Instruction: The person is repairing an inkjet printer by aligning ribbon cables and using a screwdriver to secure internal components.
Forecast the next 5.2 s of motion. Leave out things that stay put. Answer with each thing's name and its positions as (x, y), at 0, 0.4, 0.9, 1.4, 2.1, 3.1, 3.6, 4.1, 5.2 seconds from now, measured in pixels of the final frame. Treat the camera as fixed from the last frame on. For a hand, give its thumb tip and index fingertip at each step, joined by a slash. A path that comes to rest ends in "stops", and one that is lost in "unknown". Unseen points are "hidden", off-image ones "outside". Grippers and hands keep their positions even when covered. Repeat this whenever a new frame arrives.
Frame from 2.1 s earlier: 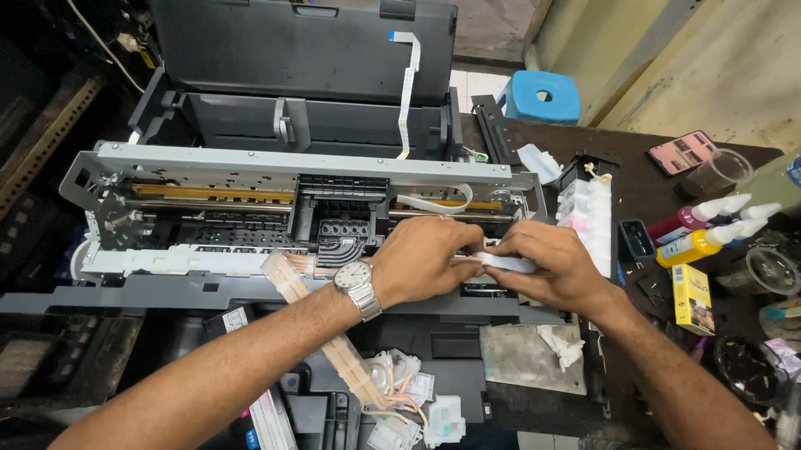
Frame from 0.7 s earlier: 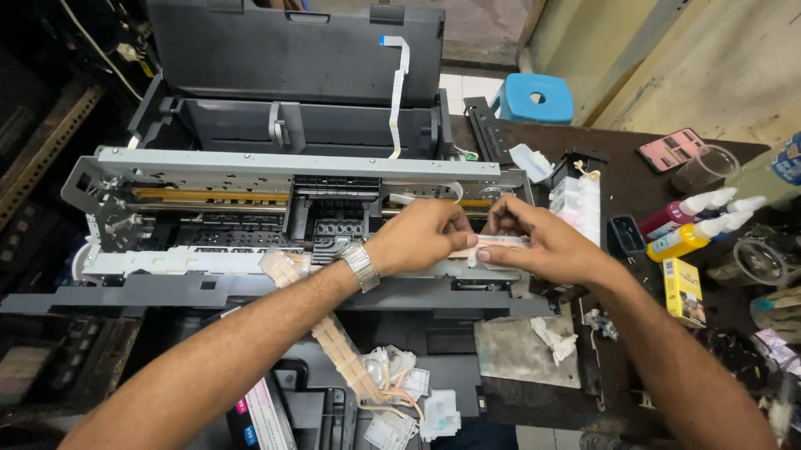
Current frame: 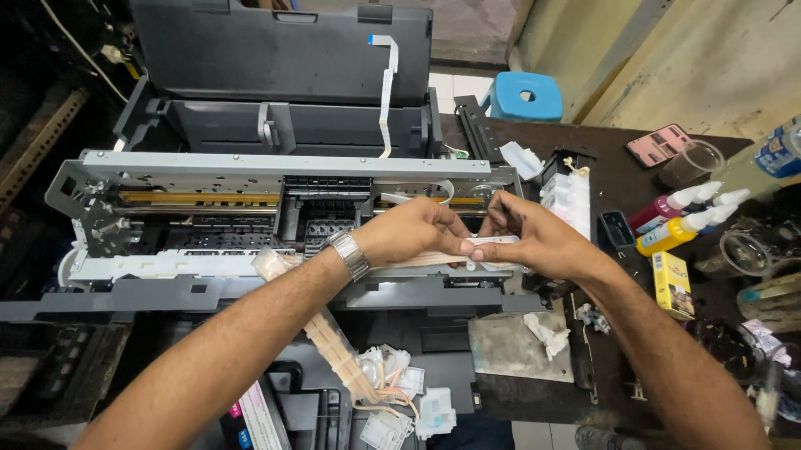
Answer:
black-handled screwdriver: (579, 354) (579, 354) (579, 354) (579, 354) (579, 354) (697, 264) (748, 286) (734, 272) hidden
right hand: (474, 256)/(501, 229) (477, 248)/(496, 228) (652, 252)/(651, 249) (613, 263)/(620, 255) (616, 301)/(618, 290) (651, 296)/(661, 300) (745, 268)/(761, 282) (791, 247)/(783, 249) unknown

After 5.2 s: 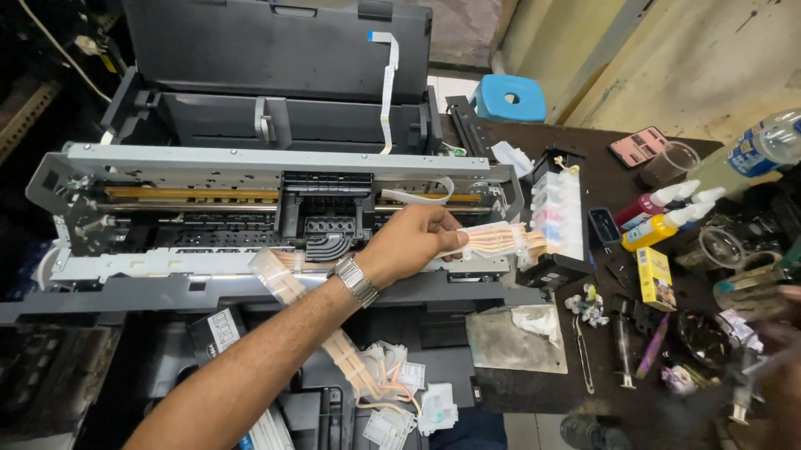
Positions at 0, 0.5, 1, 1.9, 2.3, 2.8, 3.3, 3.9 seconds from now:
black-handled screwdriver: hidden (670, 256) (628, 207) (607, 192) (586, 183) (603, 151) (623, 155) (621, 175)

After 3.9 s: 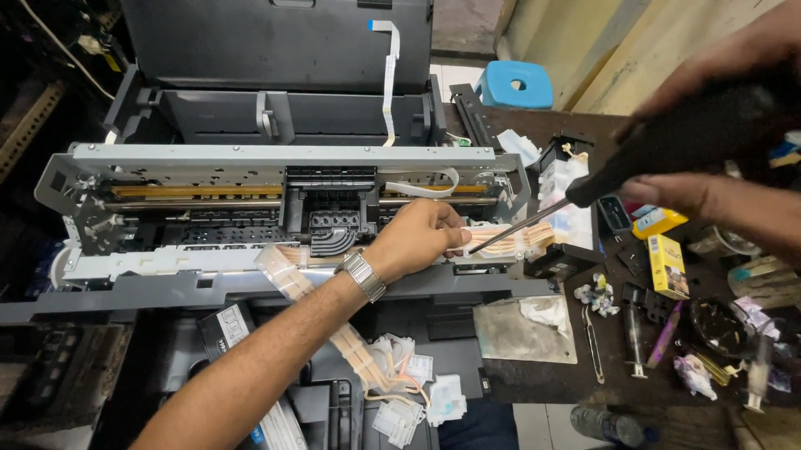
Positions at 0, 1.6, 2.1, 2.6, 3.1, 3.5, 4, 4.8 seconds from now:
black-handled screwdriver: (632, 160) hidden hidden hidden (561, 226) (558, 247) (540, 232) (542, 240)
left hand: (470, 236)/(463, 240) (467, 236)/(461, 240) (467, 230)/(461, 233) (465, 229)/(465, 224) (475, 230)/(473, 225) (475, 238)/(473, 230) (472, 237)/(471, 230) (508, 254)/(496, 233)

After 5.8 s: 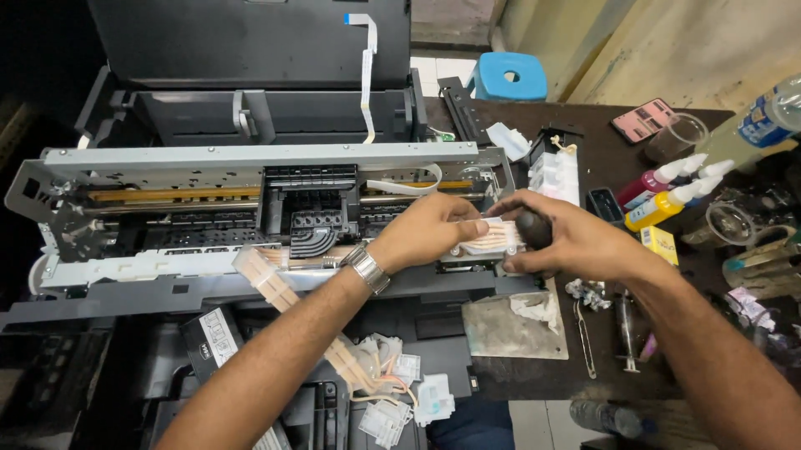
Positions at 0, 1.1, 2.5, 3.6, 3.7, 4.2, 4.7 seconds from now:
black-handled screwdriver: (536, 231) (545, 243) (537, 247) (551, 222) (549, 220) (550, 240) (543, 243)
left hand: (485, 227)/(482, 226) (474, 259)/(486, 225) (469, 264)/(480, 231) (481, 230)/(469, 240) (479, 231)/(469, 241) (474, 260)/(478, 238) (473, 264)/(470, 245)
right hand: (504, 267)/(493, 218) (519, 270)/(505, 228) (506, 265)/(502, 225) (514, 230)/(510, 220) (515, 227)/(511, 218) (513, 260)/(507, 235) (513, 261)/(505, 235)

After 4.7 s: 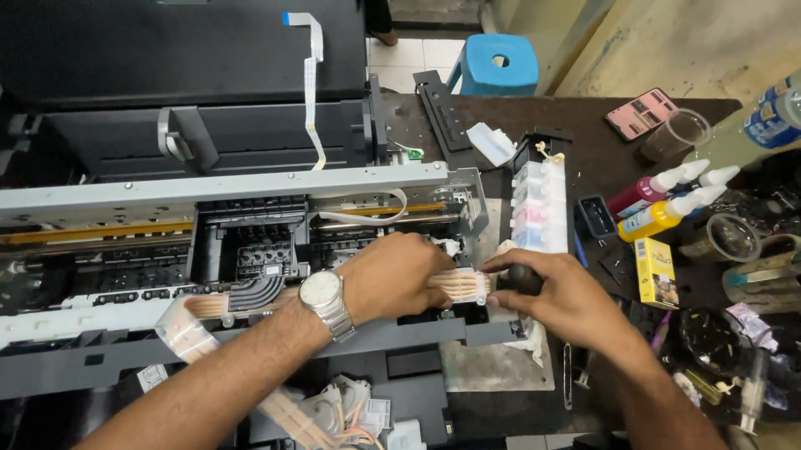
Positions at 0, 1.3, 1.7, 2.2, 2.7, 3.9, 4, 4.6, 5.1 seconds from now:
black-handled screwdriver: (523, 280) (620, 205) (568, 131) (598, 124) (621, 206) (569, 304) (567, 283) (598, 315) (548, 306)
left hand: (445, 304)/(443, 279) (451, 304)/(427, 290) (450, 300)/(426, 289) (452, 301)/(425, 292) (451, 302)/(430, 291) (451, 300)/(431, 290) (451, 299)/(434, 288) (450, 300)/(427, 287) (451, 303)/(438, 285)
right hand: (489, 301)/(481, 269) (689, 159)/(685, 165) (554, 168)/(581, 88) (633, 101)/(649, 32) (717, 147)/(700, 176) (667, 362)/(706, 328) (684, 338)/(736, 308) (681, 378)/(730, 361) (619, 367)/(647, 393)

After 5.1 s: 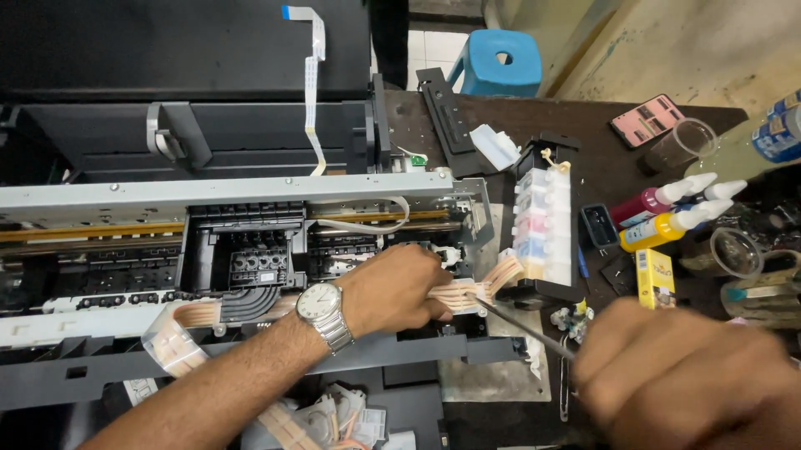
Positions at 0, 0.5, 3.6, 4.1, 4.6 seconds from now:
black-handled screwdriver: (569, 355) (605, 359) hidden (605, 247) (587, 250)
left hand: (452, 318)/(438, 297) (452, 317)/(422, 304) (450, 317)/(416, 307) (449, 316)/(419, 308) (449, 315)/(417, 301)
right hand: (659, 446)/outside (710, 447)/(763, 412) unknown

